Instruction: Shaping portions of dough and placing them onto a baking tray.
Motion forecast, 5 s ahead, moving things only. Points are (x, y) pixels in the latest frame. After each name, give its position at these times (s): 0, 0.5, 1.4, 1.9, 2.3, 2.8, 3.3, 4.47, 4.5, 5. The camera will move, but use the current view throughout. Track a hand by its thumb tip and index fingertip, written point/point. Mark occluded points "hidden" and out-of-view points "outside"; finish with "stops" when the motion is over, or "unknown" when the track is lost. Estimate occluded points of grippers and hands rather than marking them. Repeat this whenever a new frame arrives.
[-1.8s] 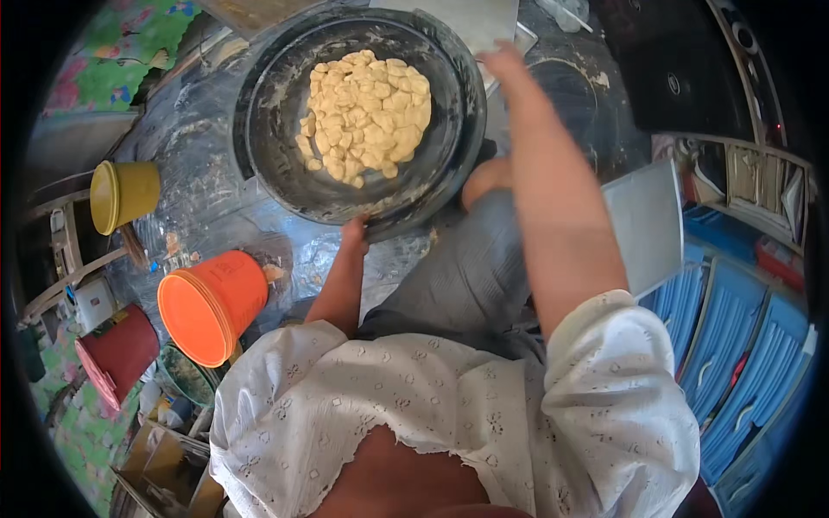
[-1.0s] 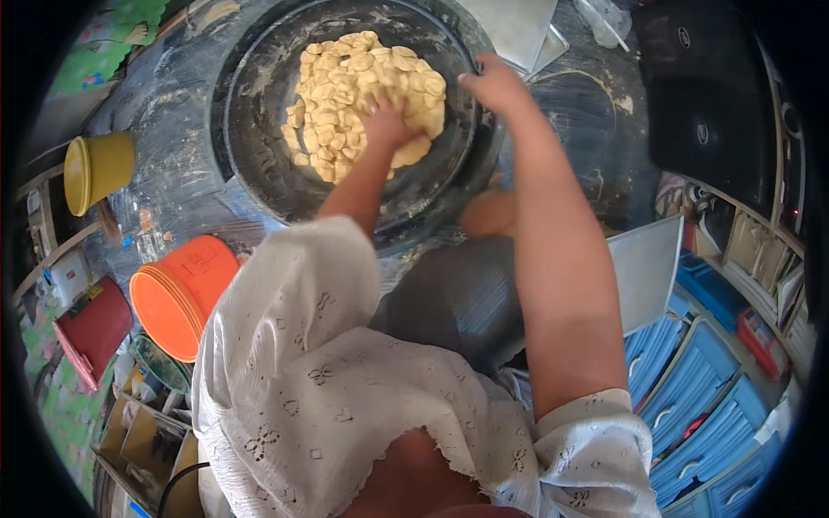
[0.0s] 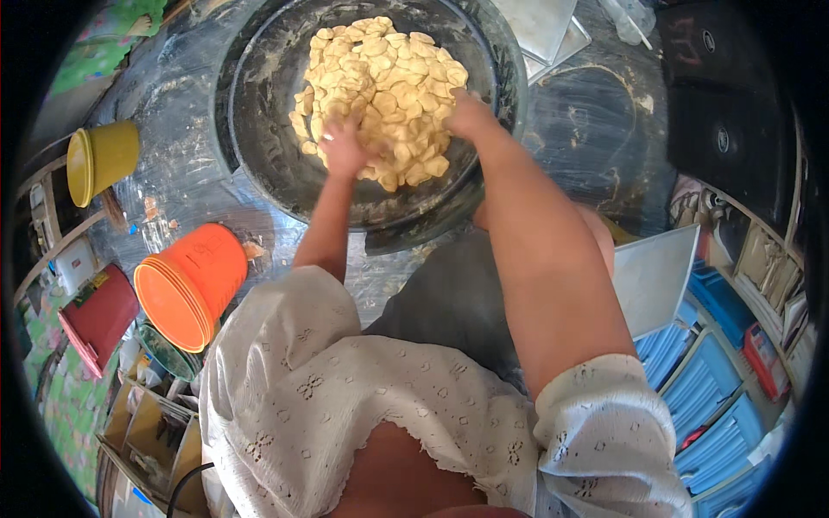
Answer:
clump of yellow dough pieces: (404, 153) (405, 150) (412, 152) (402, 166) (403, 166) (363, 110) (704, 376) (607, 296) (606, 293) (593, 299)
left hand: (383, 146)/(353, 109) (398, 161)/(369, 145) (422, 184)/(399, 150) (406, 172)/(382, 157) (414, 169)/(377, 154) (373, 132)/(358, 114) (719, 369)/(734, 311) (627, 269)/(632, 262) (627, 268)/(631, 262) (643, 267)/(647, 260)
right hand: (441, 124)/(454, 94) (430, 121)/(464, 103) (414, 142)/(429, 124) (422, 199)/(407, 142) (427, 173)/(408, 143) (399, 143)/(370, 106) (701, 343)/(753, 326) (628, 308)/(640, 301) (629, 308)/(642, 302) (661, 287)/(669, 281)

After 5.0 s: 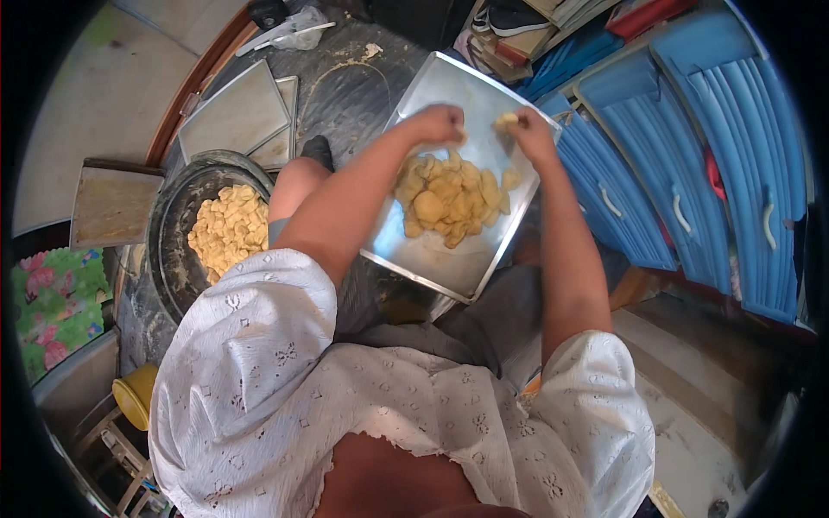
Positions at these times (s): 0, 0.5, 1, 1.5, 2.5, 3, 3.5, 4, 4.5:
small yellow dough piece: hidden hidden hidden hidden hidden hidden hidden (456, 171) (458, 93)
small yellow dough piece: hidden hidden hidden hidden hidden hidden hidden (525, 185) (480, 103)
left hand: (458, 139)/(456, 132) (458, 88)/(462, 78) (474, 103)/(484, 90) (486, 110)/(496, 100) (505, 117)/(512, 103) (465, 97)/(476, 83) (469, 94)/(476, 82) (448, 178)/(452, 165) (452, 96)/(453, 89)
right hand: (505, 128)/(508, 116) (454, 151)/(452, 129) (494, 114)/(494, 101) (498, 137)/(499, 125) (533, 136)/(537, 123) (512, 121)/(525, 101) (485, 103)/(487, 91) (518, 201)/(521, 185) (473, 121)/(481, 110)

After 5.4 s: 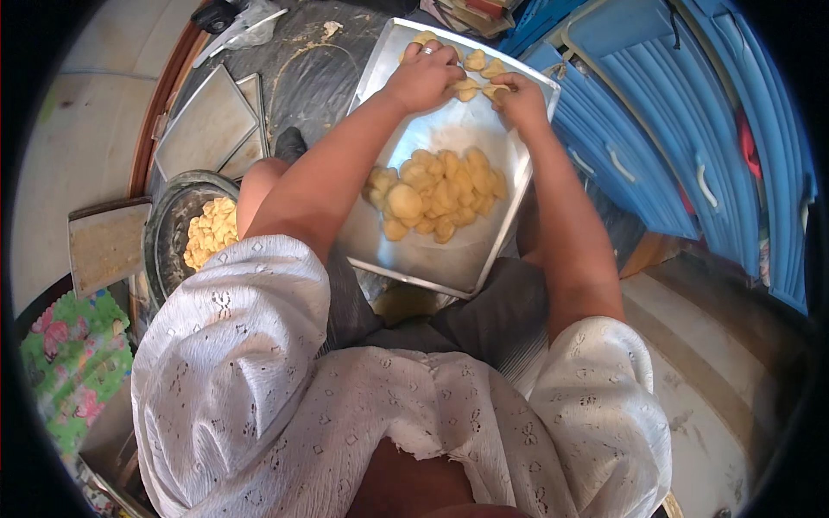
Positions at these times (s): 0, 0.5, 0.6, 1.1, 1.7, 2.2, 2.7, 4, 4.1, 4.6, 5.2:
small yellow dough piece: (466, 89) (470, 90) (470, 90) (470, 90) (470, 90) (451, 79) (458, 82) stops
small yellow dough piece: hidden hidden hidden hidden hidden hidden hidden hidden hidden (386, 153) (393, 107)
left hand: (452, 91)/(459, 79) (468, 64)/(459, 56) (478, 68)/(470, 59) (463, 93)/(465, 82) (480, 341)/(475, 329) (499, 261)/(516, 243) (418, 75)/(425, 62) (446, 116)/(458, 101) (439, 117)/(443, 104) (376, 148)/(381, 141) (389, 90)/(397, 88)
right hand: (494, 91)/(493, 80) (518, 93)/(523, 81) (525, 92)/(530, 79) (515, 109)/(521, 95) (488, 102)/(485, 90) (449, 79)/(447, 65) (467, 95)/(466, 72) (517, 105)/(531, 94) (502, 106)/(516, 96) (429, 124)/(426, 118) (417, 121)/(405, 100)

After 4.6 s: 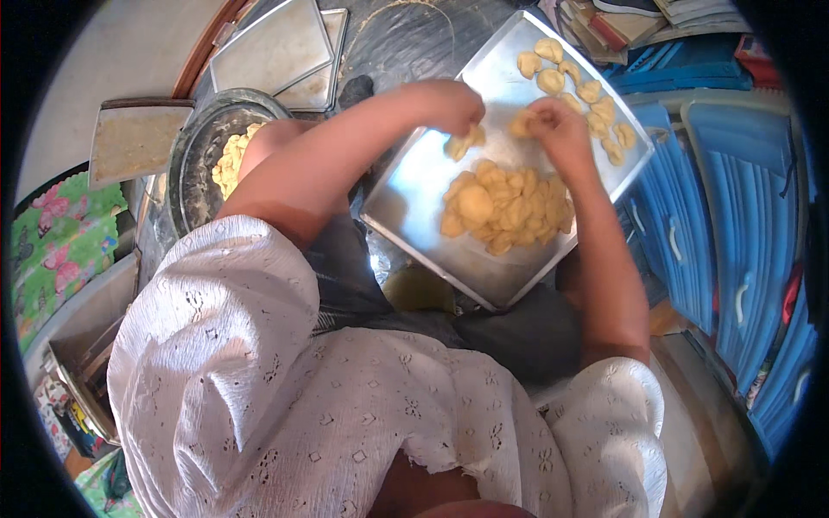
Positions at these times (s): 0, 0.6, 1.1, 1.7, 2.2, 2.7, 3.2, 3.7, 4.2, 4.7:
small yellow dough piece: (464, 141) (490, 99) (489, 84) (515, 90) (515, 91) (511, 87) stops
left hand: (459, 134)/(464, 127) (496, 82)/(503, 83) (502, 73)/(505, 72) (499, 100)/(511, 80) (509, 89)/(520, 81) (553, 127)/(552, 104) (530, 124)/(539, 114) (544, 128)/(554, 118) (554, 135)/(562, 137) (498, 95)/(508, 78)
right hand: (520, 131)/(519, 124) (509, 123)/(504, 97) (514, 104)/(512, 89) (530, 108)/(529, 86) (568, 120)/(580, 110) (538, 138)/(546, 110) (594, 152)/(595, 137) (559, 199)/(562, 183) (600, 176)/(600, 166) (581, 162)/(587, 144)

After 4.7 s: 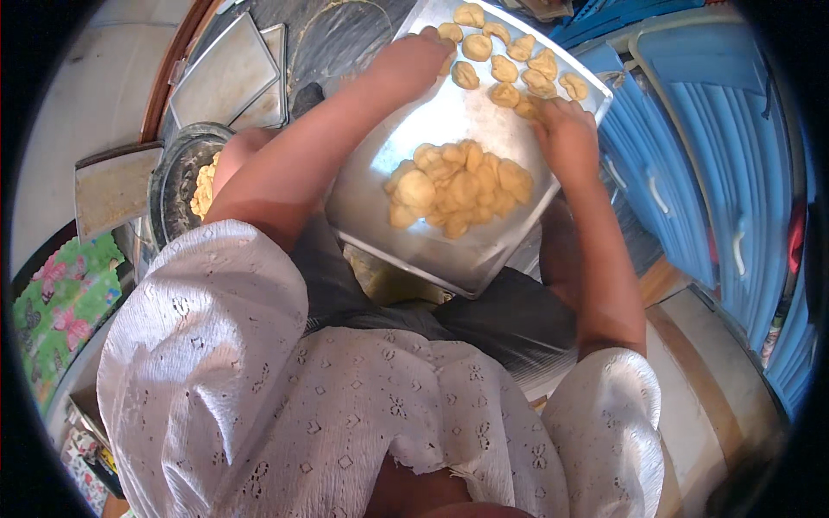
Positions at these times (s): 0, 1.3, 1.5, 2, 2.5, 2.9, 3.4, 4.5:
left hand: (431, 74)/(437, 54) (435, 153)/(437, 139) (426, 101)/(421, 91) (422, 81)/(414, 72) (433, 109)/(438, 79) (438, 97)/(448, 76) (472, 120)/(480, 102) (444, 95)/(453, 78)
right hand: (533, 124)/(536, 104) (481, 144)/(479, 130) (469, 121)/(470, 105) (486, 123)/(488, 113) (489, 116)/(495, 89) (482, 136)/(496, 117) (523, 139)/(529, 122) (512, 128)/(519, 108)

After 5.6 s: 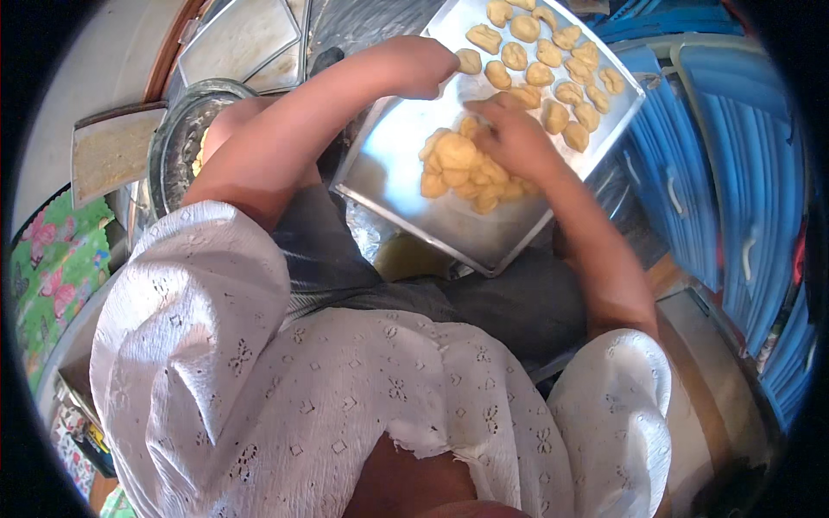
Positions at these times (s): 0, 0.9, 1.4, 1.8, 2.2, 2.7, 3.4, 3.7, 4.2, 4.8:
left hand: (427, 89)/(434, 79) (436, 88)/(439, 74) (437, 90)/(451, 75) (440, 79)/(453, 66) (470, 84)/(485, 78) (457, 88)/(473, 73) (497, 119)/(524, 112) (500, 124)/(518, 112) (492, 163)/(506, 153) (463, 133)/(475, 122)
right hand: (476, 135)/(475, 116) (503, 98)/(509, 88) (455, 113)/(466, 94) (529, 97)/(526, 85) (517, 124)/(519, 111) (494, 111)/(495, 93) (533, 168)/(538, 149) (538, 144)/(551, 134) (559, 179)/(562, 163) (535, 157)/(538, 145)

